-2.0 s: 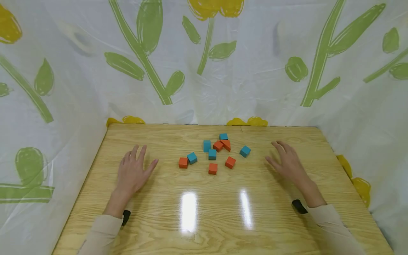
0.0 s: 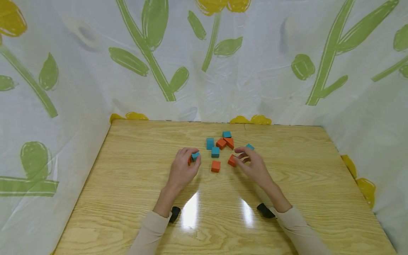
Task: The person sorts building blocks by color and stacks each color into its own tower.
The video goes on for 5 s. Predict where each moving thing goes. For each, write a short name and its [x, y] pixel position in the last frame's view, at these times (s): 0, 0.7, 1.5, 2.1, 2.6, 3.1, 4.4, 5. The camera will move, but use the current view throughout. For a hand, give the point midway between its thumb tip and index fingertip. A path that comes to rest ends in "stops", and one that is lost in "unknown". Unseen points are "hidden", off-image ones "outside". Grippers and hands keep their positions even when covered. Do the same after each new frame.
red cube block: [216, 166] [216, 166] [213, 170] [210, 177] [206, 184] [204, 188] stops
left hand: [198, 155] [213, 162] [212, 169] [209, 178] [206, 186] [204, 191] stops
right hand: [233, 156] [219, 163] [213, 171] [210, 178] [206, 185] [204, 189] [229, 160] [228, 169]

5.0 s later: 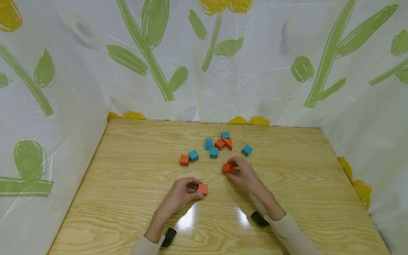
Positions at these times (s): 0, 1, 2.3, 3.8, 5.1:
red cube block: [228, 169] [212, 188] stops
red cube block: [184, 160] [184, 160] [184, 160] [184, 160] [202, 171]
right hand: [226, 170] [211, 189] [202, 168] [180, 160] [201, 173]

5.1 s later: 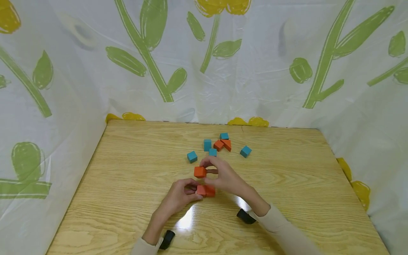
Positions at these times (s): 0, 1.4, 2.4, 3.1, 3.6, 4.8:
red cube block: [200, 172] [202, 187] stops
right hand: [200, 174] [201, 191] [210, 164] [214, 145] [214, 142] [219, 150]

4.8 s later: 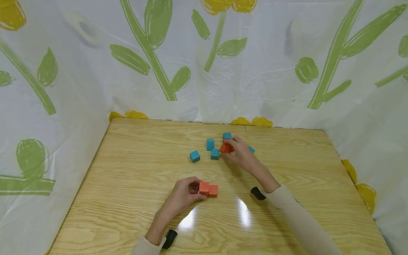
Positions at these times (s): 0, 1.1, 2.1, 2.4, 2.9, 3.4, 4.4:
red cube block: [224, 149] [220, 171] [214, 187] stops
right hand: [222, 149] [220, 174] [213, 190] [214, 184] [220, 167] [224, 151] [229, 144]

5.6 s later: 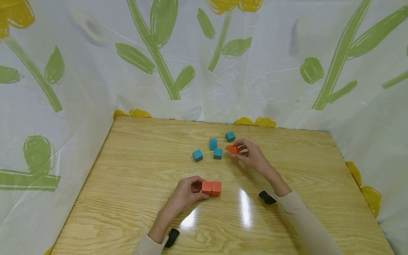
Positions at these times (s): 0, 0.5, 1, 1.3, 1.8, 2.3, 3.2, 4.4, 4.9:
red triangular block: [232, 149] [231, 156] [226, 166] [221, 173] [212, 183] stops
left hand: [208, 193] [208, 192] [208, 192] [208, 192] [208, 192] [208, 192] [207, 188] [246, 173] [255, 168]
right hand: [232, 152] [230, 158] [225, 170] [219, 177] [212, 186] [210, 189] [213, 184] [247, 168] [255, 160]

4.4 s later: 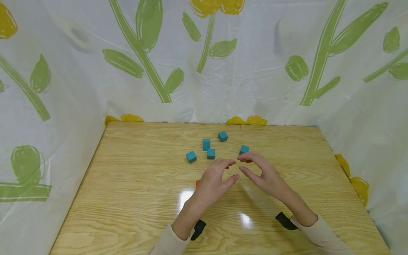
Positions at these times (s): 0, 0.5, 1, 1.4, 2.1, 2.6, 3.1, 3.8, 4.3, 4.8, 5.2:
blue cube block: [244, 149] [244, 149] [244, 149] [244, 150] [243, 149] [244, 152] [246, 156] [249, 162] [250, 171] [249, 179] [248, 180]
left hand: [237, 171] [246, 165] [250, 159] [245, 152] [243, 151] [243, 152] [245, 155] [248, 162] [249, 172] [250, 181] [249, 183]
right hand: [239, 166] [246, 158] [247, 149] [247, 145] [245, 146] [245, 149] [248, 154] [251, 161] [252, 171] [250, 181] [249, 182]

